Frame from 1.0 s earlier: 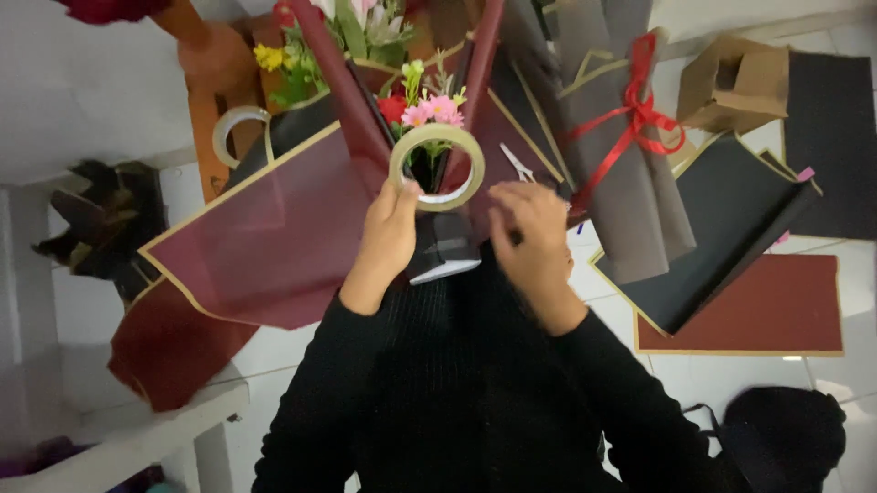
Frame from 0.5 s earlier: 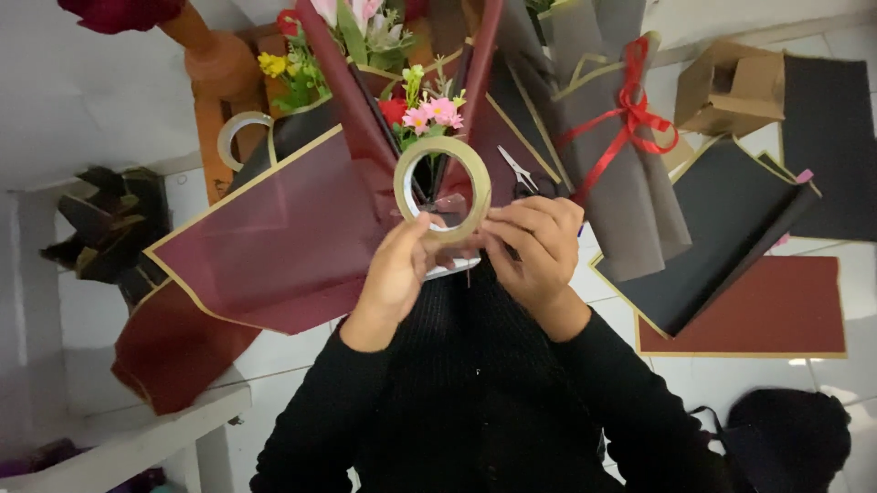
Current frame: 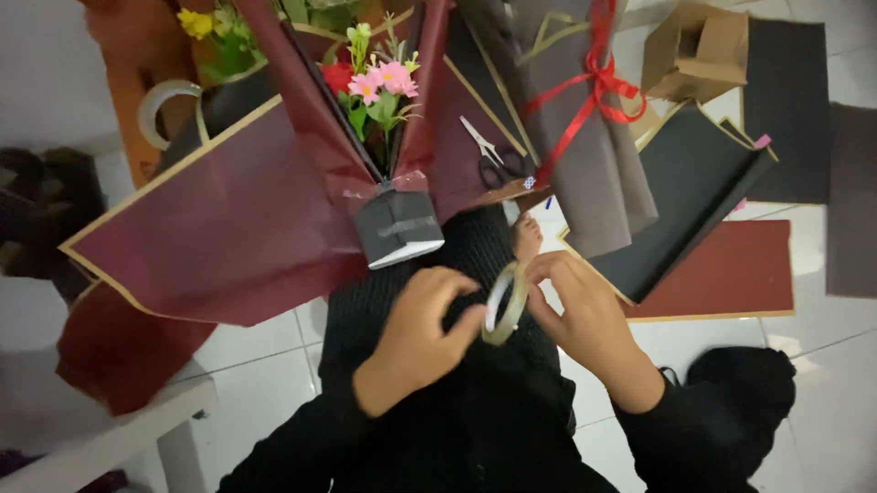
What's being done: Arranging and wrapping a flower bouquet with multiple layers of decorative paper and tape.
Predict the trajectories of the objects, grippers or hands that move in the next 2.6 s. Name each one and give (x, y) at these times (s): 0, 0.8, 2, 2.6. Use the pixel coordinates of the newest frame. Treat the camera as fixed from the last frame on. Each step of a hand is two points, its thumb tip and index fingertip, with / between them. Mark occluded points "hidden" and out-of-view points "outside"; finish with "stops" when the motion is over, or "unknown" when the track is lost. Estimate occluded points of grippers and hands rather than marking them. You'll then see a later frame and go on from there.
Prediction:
roll of clear tape: (504, 303) (528, 268) (505, 218) hidden
bouquet in maroon wrapping paper: (371, 99) (371, 99) (383, 110) (355, 116)
left hand: (485, 314)/(480, 294) (537, 250)/(541, 260) (366, 193)/(331, 197) (375, 231)/(358, 206)
right hand: (529, 279)/(533, 285) (508, 189)/(517, 183) (410, 187)/(446, 182) (416, 223)/(424, 163)

